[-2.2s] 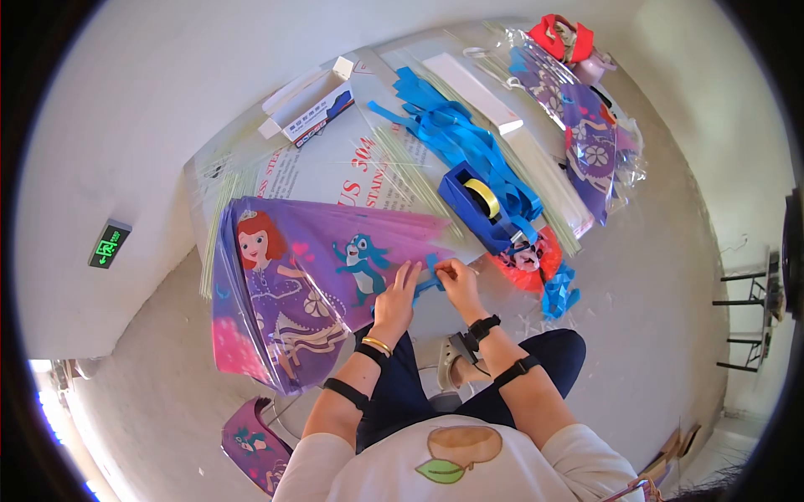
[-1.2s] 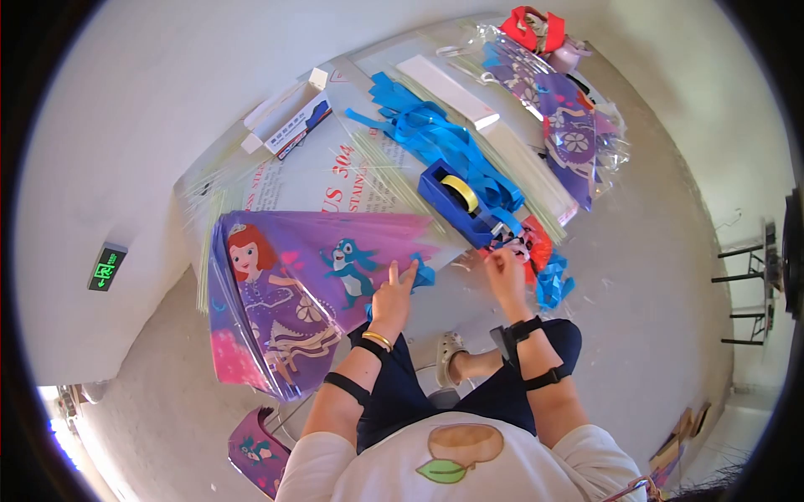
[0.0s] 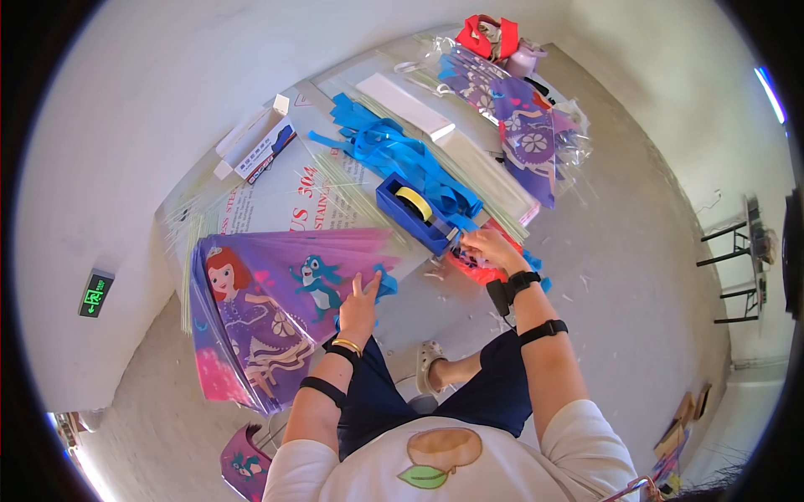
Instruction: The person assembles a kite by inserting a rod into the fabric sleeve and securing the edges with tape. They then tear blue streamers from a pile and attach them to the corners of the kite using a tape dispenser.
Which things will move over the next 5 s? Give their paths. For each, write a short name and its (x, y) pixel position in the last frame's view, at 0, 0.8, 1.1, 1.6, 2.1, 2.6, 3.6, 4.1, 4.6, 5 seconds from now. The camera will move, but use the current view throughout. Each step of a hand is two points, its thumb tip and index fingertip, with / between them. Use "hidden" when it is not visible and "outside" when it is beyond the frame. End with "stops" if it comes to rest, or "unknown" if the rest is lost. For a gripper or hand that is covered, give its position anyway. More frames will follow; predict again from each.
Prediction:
right hand: (463, 236)/(464, 243) (434, 271)/(433, 274) (390, 270)/(380, 269) (389, 269)/(378, 271) (387, 266)/(377, 269) (388, 241)/(376, 245) (390, 271)/(379, 270) (389, 263)/(380, 269) (389, 267)/(382, 269) (404, 275)/(395, 273)

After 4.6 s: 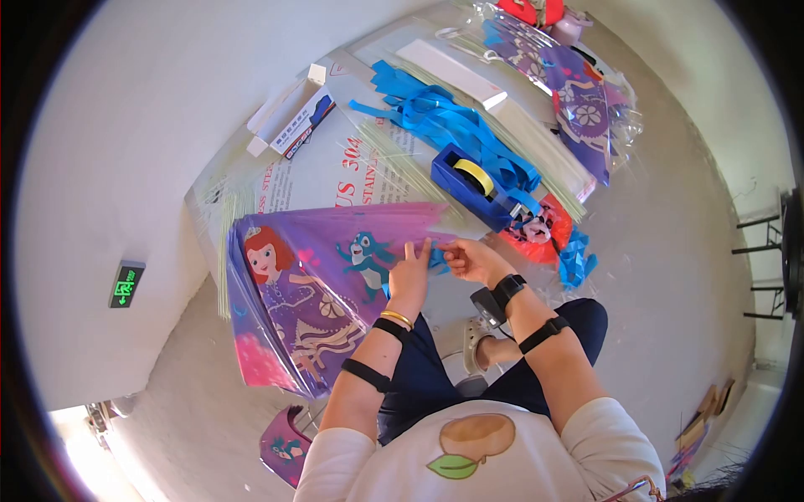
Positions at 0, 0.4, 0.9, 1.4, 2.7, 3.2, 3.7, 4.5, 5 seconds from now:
bunch of blue streamers: (401, 299) (410, 297) (421, 295) (429, 388) (429, 325) (415, 294) (393, 320) (394, 321) hidden
blue streamer: (436, 259) (442, 259) (438, 261) (438, 308) (391, 370) hidden hidden hidden hidden
blue streamer: hidden hidden hidden hidden (444, 315) (430, 265) (431, 256) stops
left hand: (416, 270)/(426, 239) (417, 274)/(432, 241) (408, 290)/(404, 263) (448, 404)/(455, 400) (439, 334)/(445, 328) (415, 284)/(415, 282) (424, 284)/(419, 245) (430, 286)/(425, 248) (431, 287)/(427, 248)
right hand: (447, 244)/(440, 247) (464, 254)/(454, 252) (454, 238)/(460, 235) (440, 252)/(447, 250) (449, 322)/(446, 322) (440, 255)/(443, 255) (441, 247)/(442, 249) (456, 245)/(465, 244) (515, 200)/(518, 199)

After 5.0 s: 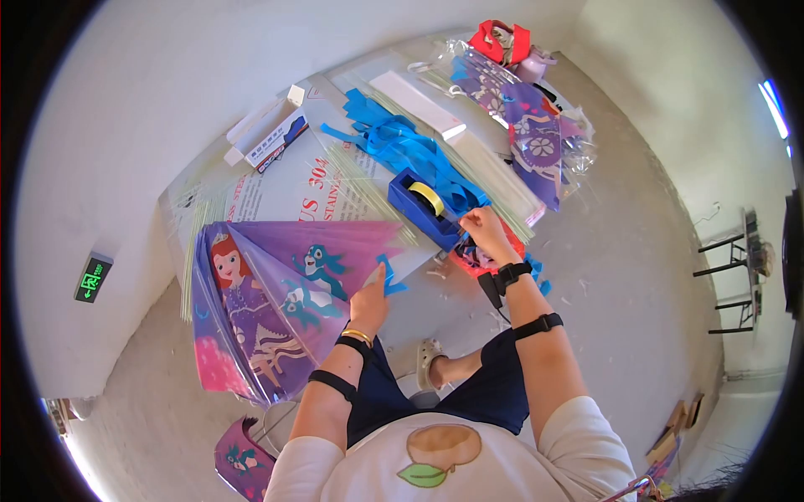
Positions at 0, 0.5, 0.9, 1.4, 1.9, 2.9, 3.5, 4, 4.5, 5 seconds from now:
purple princess kite sheet: (328, 262) (328, 262) (328, 262) (328, 262) (328, 262) (328, 262) (328, 262) (324, 263) (298, 297) (304, 295)
bunch of blue streamers: hidden hidden hidden hidden (346, 328) hidden hidden (347, 330) (400, 379) (381, 334)
blue streamer: (387, 274) (387, 273) (387, 273) (387, 273) (387, 275) (384, 272) (388, 271) (383, 279) (375, 378) (347, 390)
right hand: (463, 220)/(466, 220) (470, 233)/(473, 237) (480, 241)/(474, 249) (420, 276)/(414, 278) (390, 261)/(381, 262) (390, 250)/(383, 259) (403, 266)/(399, 265) (397, 252)/(402, 250) (344, 367)/(340, 360) (410, 335)/(409, 335)

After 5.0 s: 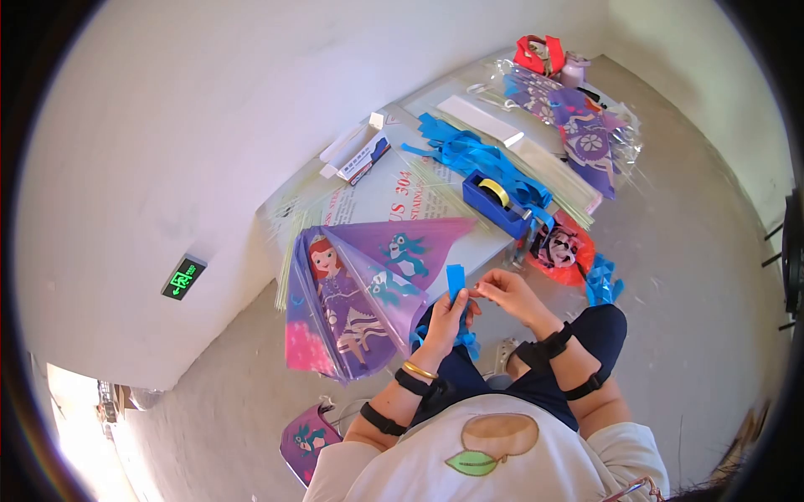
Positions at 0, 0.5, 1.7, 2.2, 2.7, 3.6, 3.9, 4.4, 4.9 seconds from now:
bunch of blue streamers: (456, 286) (449, 278) (465, 271) (462, 265) (421, 265) (451, 286) stops
blue streamer: hidden hidden hidden (477, 265) (471, 278) (456, 253) stops
left hand: (464, 290)/(477, 295) (461, 276)/(468, 284) (470, 276)/(482, 276) (470, 275)/(476, 269) (432, 266)/(438, 268) (442, 269)/(450, 241) stops
right hand: (480, 285)/(479, 288) (479, 279)/(477, 282) (482, 263)/(485, 264) (483, 262)/(483, 261) (482, 257)/(483, 258) (457, 248)/(464, 245) (457, 247)/(465, 244) (487, 235)/(495, 234) (525, 209)/(526, 208)

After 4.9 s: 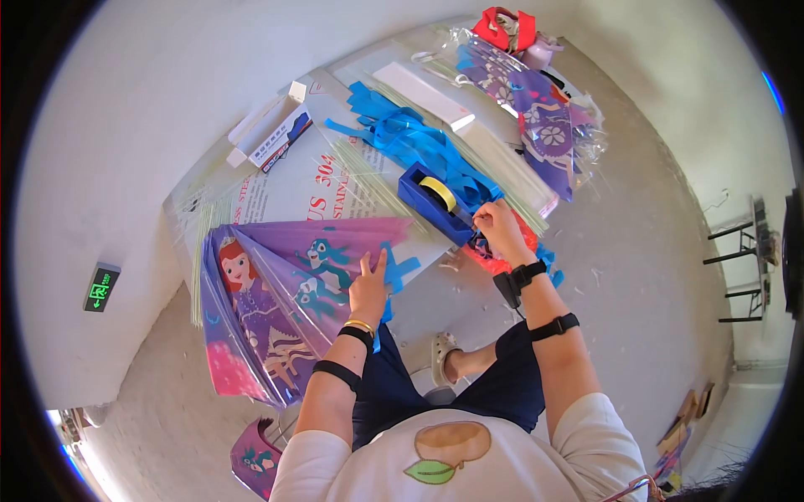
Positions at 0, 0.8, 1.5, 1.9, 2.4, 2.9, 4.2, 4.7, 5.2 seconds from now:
bunch of blue streamers: (386, 312) (387, 314) (389, 313) (387, 311) (386, 309) (385, 309) (389, 307) (384, 306) (381, 297)
right hand: (477, 220)/(478, 217) (500, 243)/(496, 246) (487, 233)/(486, 236) (459, 269)/(453, 270) (394, 251)/(382, 246) (395, 239)/(383, 245) (414, 244)/(411, 241) (398, 246)/(395, 239) (395, 250)/(387, 245)

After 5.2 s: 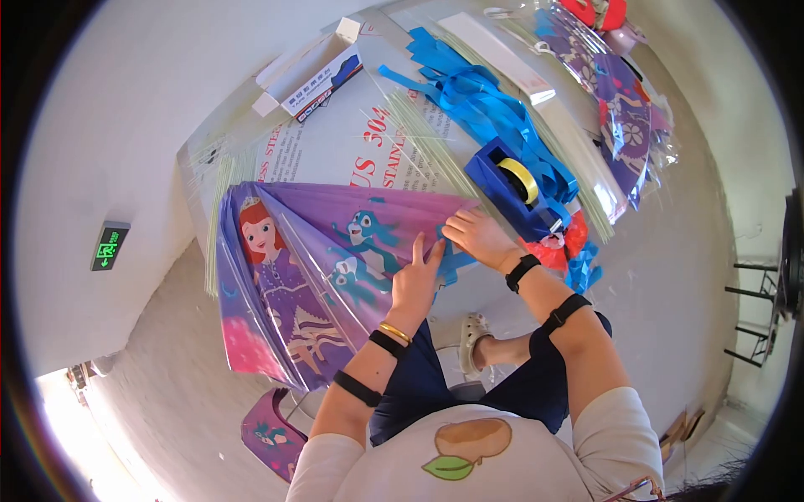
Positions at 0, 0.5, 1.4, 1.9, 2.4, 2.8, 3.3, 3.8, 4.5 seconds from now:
purple princess kite sheet: (373, 232) (373, 232) (373, 232) (373, 232) (373, 232) (373, 232) (373, 232) (373, 231) (374, 292)
bunch of blue streamers: (433, 291) hidden hidden hidden hidden hidden hidden (434, 298) (429, 373)
blue streamer: (448, 255) (441, 252) (440, 252) (442, 252) (446, 260) (448, 262) (447, 257) (449, 259) (449, 350)
left hand: (421, 276)/(438, 241) (420, 278)/(439, 241) (419, 279)/(437, 240) (421, 277)/(438, 240) (420, 279)/(439, 241) (421, 278)/(439, 242) (423, 276)/(441, 241) (420, 278)/(440, 239) (437, 361)/(457, 367)
right hand: (459, 240)/(450, 234) (447, 226)/(448, 223) (447, 220)/(447, 218) (457, 239)/(446, 229) (462, 248)/(444, 230) (461, 247)/(446, 229) (471, 247)/(455, 235) (461, 222)/(467, 220) (439, 318)/(440, 311)

